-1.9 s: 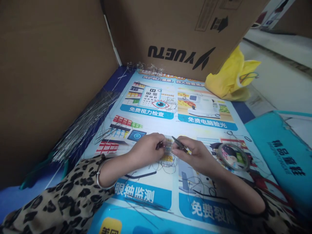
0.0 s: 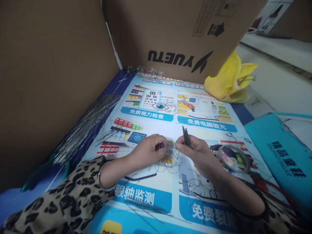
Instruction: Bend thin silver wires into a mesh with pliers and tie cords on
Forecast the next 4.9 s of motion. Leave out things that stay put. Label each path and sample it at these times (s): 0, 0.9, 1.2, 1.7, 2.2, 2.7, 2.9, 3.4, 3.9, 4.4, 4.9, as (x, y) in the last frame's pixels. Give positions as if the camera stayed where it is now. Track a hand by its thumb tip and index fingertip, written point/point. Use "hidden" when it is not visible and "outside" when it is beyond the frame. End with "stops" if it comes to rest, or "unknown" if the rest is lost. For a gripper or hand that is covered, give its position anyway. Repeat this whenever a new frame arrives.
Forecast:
needle-nose pliers with black and yellow handles: (187, 137) (178, 135) (177, 139) (177, 147) (173, 148) (173, 148) (173, 147) (175, 148) (175, 148) (175, 148) (177, 146)
small silver wire mesh piece: (170, 155) (167, 152) (166, 149) (165, 151) stops
left hand: (163, 149)/(166, 150) (166, 141)/(165, 144) (164, 140)/(162, 144) (163, 139)/(164, 142) (163, 140)/(163, 143) (164, 140)/(165, 143) (164, 140)/(165, 144) (165, 143)/(166, 143) (163, 146)/(164, 145) (163, 147)/(165, 146) (165, 145)/(165, 147)
right hand: (177, 144)/(178, 146) (170, 143)/(171, 145) (172, 144)/(174, 146) (180, 149)/(178, 146) (178, 150)/(176, 147) (179, 151)/(171, 145) (179, 151)/(172, 145) (178, 149)/(172, 147) (177, 149)/(172, 148) (179, 150)/(172, 147) (183, 148)/(180, 148)

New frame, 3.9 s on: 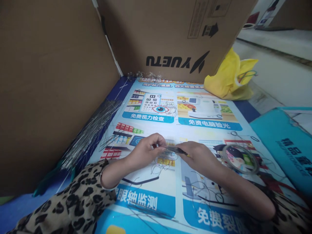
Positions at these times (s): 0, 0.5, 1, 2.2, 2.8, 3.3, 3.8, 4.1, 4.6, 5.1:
right hand: (179, 151)/(174, 150) (181, 151)/(174, 149) (184, 149)/(181, 149) (189, 153)/(184, 150) (191, 154)/(185, 149) (191, 153)/(185, 149) (191, 155)/(185, 151) (192, 157)/(186, 152) (193, 158)/(187, 155) (187, 154)/(184, 156)

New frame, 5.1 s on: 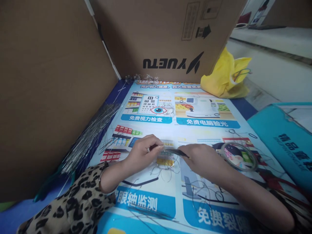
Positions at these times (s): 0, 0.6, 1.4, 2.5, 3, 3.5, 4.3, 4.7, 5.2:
left hand: (162, 146)/(162, 151) (163, 147)/(165, 148) (163, 148)/(164, 149) (162, 147)/(164, 149) (163, 148)/(164, 149) (162, 146)/(165, 141) (161, 144)/(163, 142) (160, 144)/(161, 145) (159, 144)/(160, 145)
right hand: (185, 153)/(183, 155) (184, 151)/(179, 146) (184, 153)/(180, 152) (181, 154)/(177, 153) (183, 153)/(180, 152) (179, 153)/(179, 156) (179, 149)/(178, 151) (178, 150)/(179, 152) (181, 151)/(180, 152)

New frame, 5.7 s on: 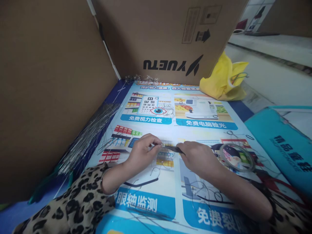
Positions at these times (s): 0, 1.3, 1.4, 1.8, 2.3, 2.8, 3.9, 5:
left hand: (159, 145)/(161, 147) (159, 145)/(162, 145) (158, 144)/(162, 146) (158, 145)/(163, 147) (161, 146)/(163, 145) (161, 146)/(162, 147) (159, 147)/(161, 147) (158, 143)/(160, 139)
right hand: (183, 151)/(181, 152) (184, 146)/(179, 142) (183, 146)/(179, 142) (185, 145)/(180, 142) (179, 151)/(177, 150) (179, 152)/(177, 152) (184, 148)/(180, 147) (179, 147)/(178, 148)

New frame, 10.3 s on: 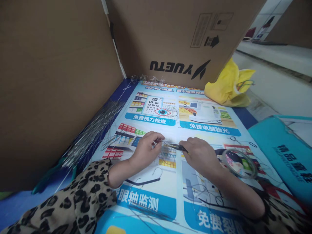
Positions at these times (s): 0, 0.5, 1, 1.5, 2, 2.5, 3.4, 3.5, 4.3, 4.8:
needle-nose pliers with black and yellow handles: (179, 148) (179, 147) (180, 147) (183, 148) (182, 148) (180, 148) (185, 142) (184, 143) (184, 140) (182, 142)
small silver wire mesh piece: (166, 150) (166, 150) (167, 150) (168, 150) (167, 150) (167, 150) (171, 141) stops
right hand: (184, 148)/(181, 147) (185, 148)/(181, 146) (186, 148)/(181, 147) (186, 151)/(178, 149) (189, 152)/(180, 148) (189, 150)/(180, 146) (187, 145)/(184, 137) (186, 145)/(184, 137) (184, 141)/(184, 138) (184, 144)/(181, 140)

